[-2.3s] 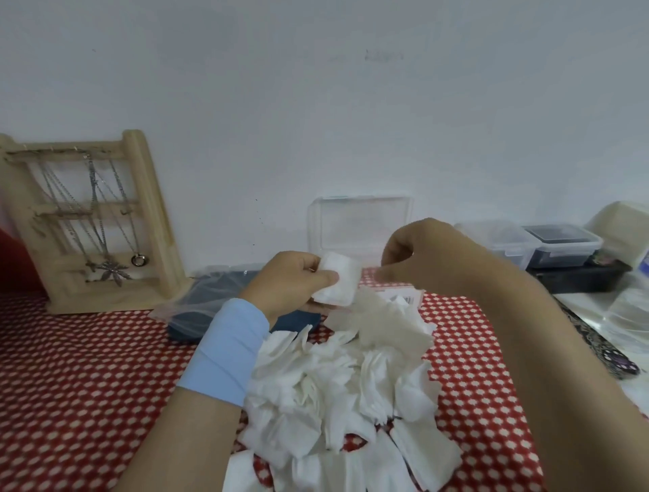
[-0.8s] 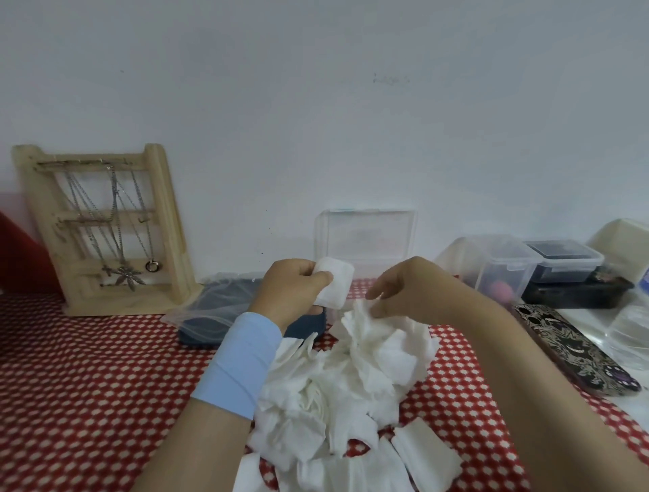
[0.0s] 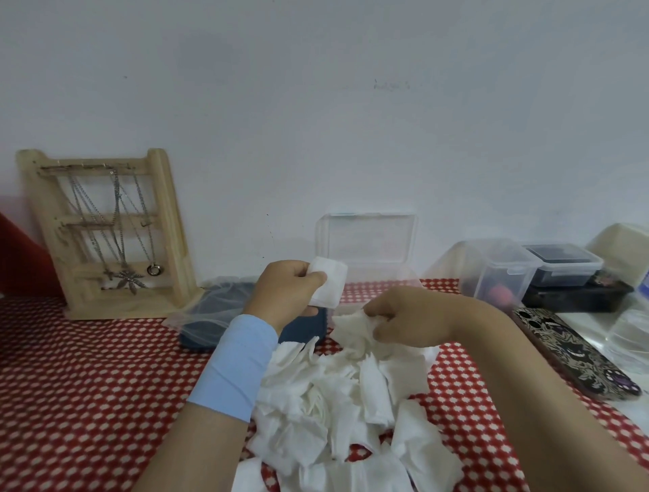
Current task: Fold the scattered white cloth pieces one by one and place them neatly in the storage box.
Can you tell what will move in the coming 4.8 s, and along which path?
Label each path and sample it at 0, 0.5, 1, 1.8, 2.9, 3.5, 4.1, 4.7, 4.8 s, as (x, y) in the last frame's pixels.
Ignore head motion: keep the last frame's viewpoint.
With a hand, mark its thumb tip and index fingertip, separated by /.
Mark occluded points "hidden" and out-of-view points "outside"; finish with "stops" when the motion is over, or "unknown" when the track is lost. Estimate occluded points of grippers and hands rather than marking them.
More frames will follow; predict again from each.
stack of folded white cloth squares: (328, 281) (323, 279) (363, 279) (336, 283) (359, 287) (368, 293) (359, 259) (329, 280) (333, 283)
left hand: (321, 272)/(326, 275) (314, 271)/(323, 277) (347, 273)/(360, 280) (330, 296)/(330, 280) (343, 282)/(356, 287) (355, 306)/(355, 289) (337, 265)/(331, 262) (319, 287)/(325, 289) (321, 288)/(324, 290)
right hand: (373, 327)/(377, 338) (359, 295)/(376, 308) (363, 271)/(364, 240) (357, 279)/(361, 277) (356, 290)/(353, 256) (369, 292)/(358, 286) (362, 254)/(368, 261) (334, 263)/(342, 281) (346, 265)/(350, 284)

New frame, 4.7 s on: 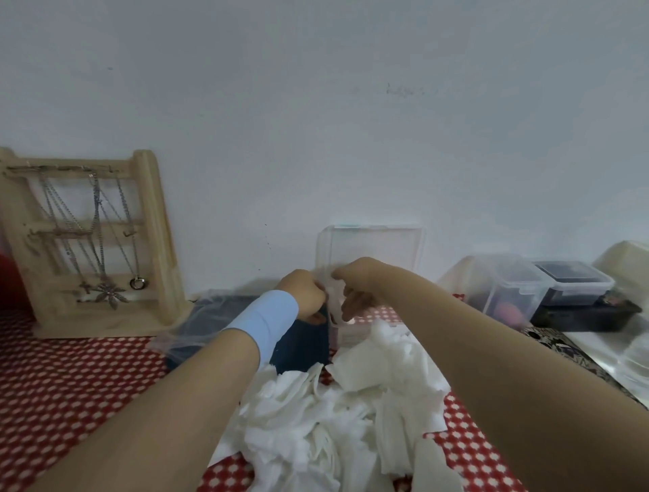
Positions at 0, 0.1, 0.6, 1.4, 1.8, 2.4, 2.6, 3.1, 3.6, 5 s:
stack of folded white cloth squares: hidden hidden hidden (361, 365) (359, 314) (350, 313) (351, 307) (354, 319) (323, 305) (337, 316)
left hand: (320, 303)/(326, 305) (322, 305)/(325, 306) (336, 281)/(333, 280) (359, 360)/(356, 354) (345, 323)/(351, 323) (353, 328)/(359, 310) (345, 342)/(354, 311) (346, 341)/(362, 316) (319, 309)/(322, 295) (339, 296)/(346, 305)
right hand: (336, 278)/(344, 298) (349, 280)/(353, 300) (344, 294)/(346, 303) (372, 383)/(350, 344) (365, 311)/(355, 307) (354, 296)/(350, 298) (358, 289)/(353, 292) (355, 303)/(361, 304) (369, 311)/(365, 307) (352, 316)/(369, 322)

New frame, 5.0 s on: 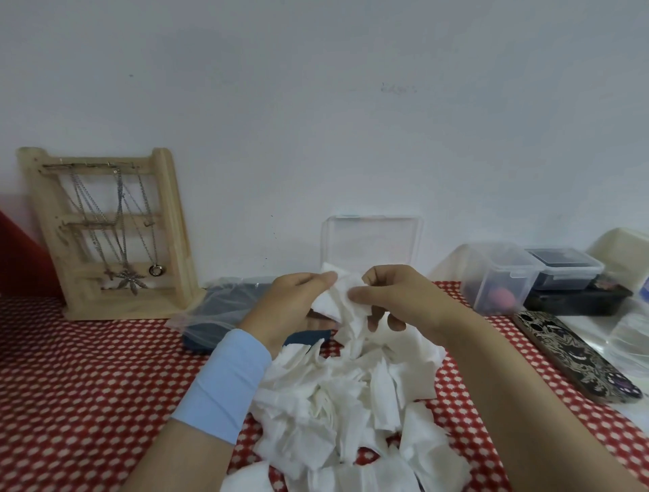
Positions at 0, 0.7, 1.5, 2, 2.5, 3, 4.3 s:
stack of folded white cloth squares: (336, 293) (338, 287) (349, 284) (356, 279) (326, 279) (326, 284) (357, 293)
left hand: (337, 275)/(344, 284) (336, 286)/(339, 280) (335, 274)/(350, 277) (344, 260)/(362, 270) (324, 281)/(327, 277) (319, 274)/(321, 276) (338, 288)/(354, 293)
right hand: (349, 293)/(364, 298) (355, 274)/(347, 284) (347, 277)/(359, 286) (347, 276)/(366, 273) (386, 317)/(364, 314) (374, 320)/(375, 307) (346, 306)/(355, 257)

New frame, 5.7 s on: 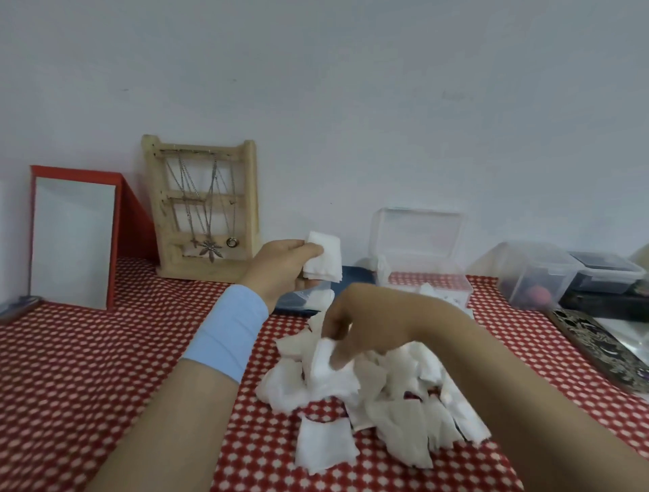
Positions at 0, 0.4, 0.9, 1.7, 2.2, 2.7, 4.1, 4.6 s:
stack of folded white cloth squares: (323, 257) (378, 253) (401, 256) (421, 235) (410, 261) (395, 262) (412, 257) (412, 257)
stack of folded white cloth squares: hidden hidden hidden hidden hidden hidden (420, 296) (427, 277)
left hand: (319, 251)/(323, 251) (368, 249)/(371, 257) (386, 248)/(394, 259) (410, 257)/(408, 244) (395, 250)/(389, 248) (383, 257)/(383, 254) (418, 302)/(408, 306) (415, 281)/(413, 272)
right hand: (330, 363)/(327, 346) (410, 268)/(406, 263) (401, 255)/(395, 232) (410, 239)/(405, 241) (410, 274)/(424, 266) (398, 248)/(403, 268) (418, 306)/(434, 296) (428, 270)/(428, 271)

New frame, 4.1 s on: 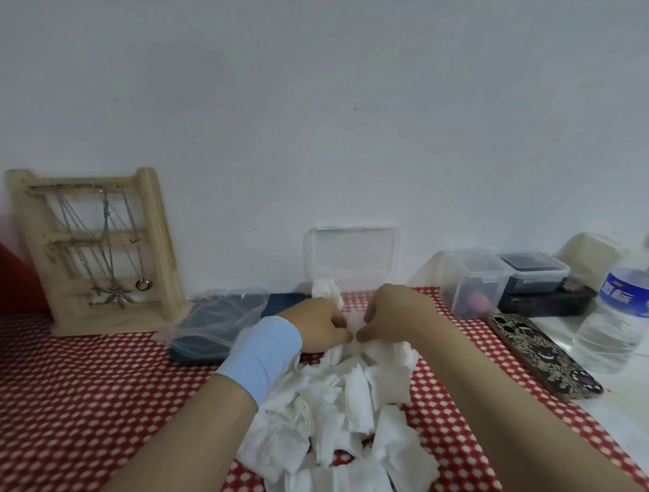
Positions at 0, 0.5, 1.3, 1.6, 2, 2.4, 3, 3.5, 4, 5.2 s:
stack of folded white cloth squares: (354, 325) (355, 307) (329, 306) (333, 310) (325, 308) (325, 301) (338, 298) (340, 301) (323, 288) (320, 299)
left hand: (350, 334)/(341, 339) (342, 313)/(341, 302) (321, 294)/(328, 303) (329, 316)/(332, 310) (326, 300)/(331, 296) (313, 286)/(320, 288) (326, 295)/(337, 293) (333, 292)/(340, 294) (306, 286)/(312, 287) (313, 293)/(319, 297)
right hand: (353, 337)/(371, 322) (354, 299)/(356, 300) (338, 299)/(334, 296) (336, 296)/(335, 305) (332, 298)/(330, 301) (338, 299)/(335, 301) (346, 287)/(344, 292) (344, 286)/(347, 293) (358, 269)/(359, 276) (378, 347)/(355, 344)

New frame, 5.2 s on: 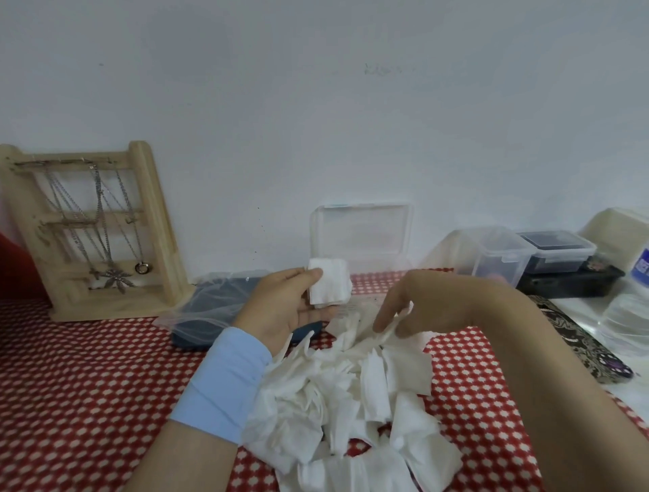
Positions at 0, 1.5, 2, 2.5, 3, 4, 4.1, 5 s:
stack of folded white cloth squares: (331, 281) (329, 279) (331, 284) (346, 288) (327, 282) (314, 280) (324, 282) (343, 287)
left hand: (322, 275)/(329, 279) (323, 278)/(326, 273) (322, 275)/(327, 277) (330, 266)/(347, 278) (327, 289)/(329, 278) (315, 278)/(319, 274) (314, 276)/(319, 272) (343, 302)/(345, 281)
right hand: (393, 330)/(369, 327) (393, 369)/(382, 347) (359, 282)/(355, 285) (345, 279)/(356, 278) (379, 292)/(401, 299) (361, 273)/(363, 287) (353, 276)/(350, 290) (346, 269)/(344, 274)

